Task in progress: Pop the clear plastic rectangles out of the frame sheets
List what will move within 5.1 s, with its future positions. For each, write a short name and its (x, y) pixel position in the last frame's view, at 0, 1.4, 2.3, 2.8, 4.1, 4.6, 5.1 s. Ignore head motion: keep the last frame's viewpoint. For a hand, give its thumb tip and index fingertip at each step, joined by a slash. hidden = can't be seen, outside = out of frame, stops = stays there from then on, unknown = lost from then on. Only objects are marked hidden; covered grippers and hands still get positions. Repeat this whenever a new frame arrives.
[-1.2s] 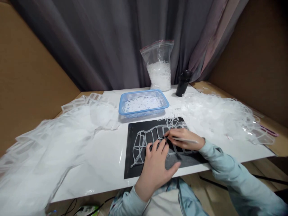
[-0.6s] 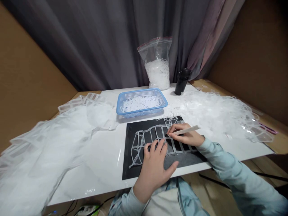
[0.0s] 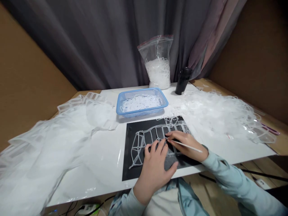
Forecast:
white pen-shaped craft knife: (184, 145) (192, 119) (190, 158) (189, 183) (182, 128) (187, 141) (196, 120)
thin clear plastic rectangle: hidden hidden hidden hidden (162, 136) (161, 136) (171, 128)
left hand: (177, 162)/(169, 146) (174, 163)/(171, 152) (170, 175)/(167, 158) (168, 173)/(166, 160) (177, 159)/(173, 144) (176, 158)/(173, 146) (175, 157)/(173, 145)
right hand: (170, 141)/(167, 141) (177, 120)/(178, 122) (173, 160)/(170, 159) (170, 161)/(166, 163) (170, 136)/(173, 138) (172, 141)/(172, 145) (181, 117)/(179, 118)

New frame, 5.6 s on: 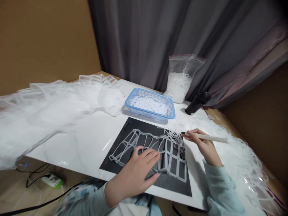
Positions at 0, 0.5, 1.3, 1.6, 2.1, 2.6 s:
white pen-shaped craft knife: (205, 137) (192, 147) (178, 159) (181, 177) (182, 178) (181, 168)
left hand: (160, 175)/(163, 158) (160, 177)/(162, 170) (158, 175)/(159, 174) (157, 175)/(151, 179) (156, 174)/(153, 178) (156, 175)/(155, 177)
right hand: (188, 130)/(188, 135) (174, 149)/(174, 153) (162, 165)/(165, 169) (162, 170)/(164, 175) (162, 169)/(162, 173) (161, 166)/(165, 173)

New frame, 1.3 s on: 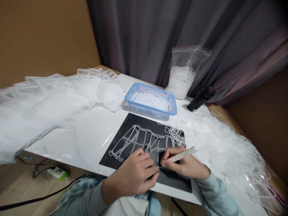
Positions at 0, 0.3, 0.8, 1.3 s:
white pen-shaped craft knife: (179, 157) (182, 174) (183, 175) (182, 165)
left hand: (158, 171)/(159, 171) (157, 171)/(151, 176) (156, 170)/(153, 174) (156, 171)/(155, 173)
right hand: (162, 162)/(165, 166) (162, 167)/(164, 172) (162, 166)/(162, 170) (161, 163)/(165, 170)

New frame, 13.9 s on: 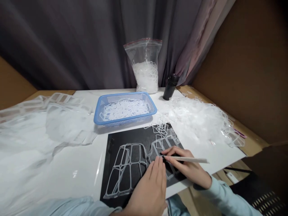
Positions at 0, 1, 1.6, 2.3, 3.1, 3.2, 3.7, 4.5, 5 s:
white pen-shaped craft knife: (185, 159) (180, 175) (190, 151) (190, 140) (187, 154) (187, 154) (186, 164) (199, 134) (212, 135)
thin clear plastic rectangle: hidden (153, 153) (163, 144) hidden hidden hidden hidden hidden hidden
thin clear plastic rectangle: hidden hidden hidden hidden (162, 144) (162, 144) (161, 145) (174, 132) hidden
left hand: (170, 198)/(165, 168) (167, 188)/(167, 174) (161, 191)/(166, 174) (165, 191)/(166, 174) (168, 200)/(168, 163) (168, 200)/(168, 164) (169, 200)/(169, 164) (168, 202)/(169, 165) (169, 203)/(169, 164)
right hand: (166, 158)/(166, 161) (163, 162)/(163, 167) (175, 136)/(172, 138) (175, 135)/(175, 137) (171, 153)/(170, 156) (171, 153)/(170, 156) (169, 156)/(166, 158) (184, 123)/(183, 124) (196, 122)/(195, 121)

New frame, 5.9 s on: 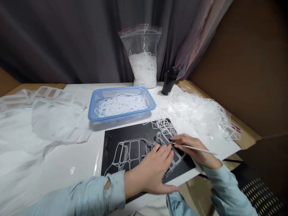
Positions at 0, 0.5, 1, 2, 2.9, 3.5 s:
white pen-shaped craft knife: (194, 148) (205, 143) (222, 139) (202, 158) (277, 179) (216, 176)
translucent plastic lattice frame sheet: (145, 156) (145, 156) (145, 155) (145, 156) (145, 156) (148, 163)
thin clear plastic rectangle: (166, 139) (178, 132) (190, 129) hidden hidden hidden
left hand: (181, 193)/(174, 153) (181, 193)/(174, 153) (181, 193)/(174, 153) (181, 195)/(174, 152) (180, 193)/(173, 152) (184, 199)/(180, 176)
right hand: (177, 147)/(173, 147) (190, 128)/(187, 128) (209, 122)/(207, 121) (182, 151)/(180, 153) (240, 148)/(242, 143) (190, 170)/(189, 173)

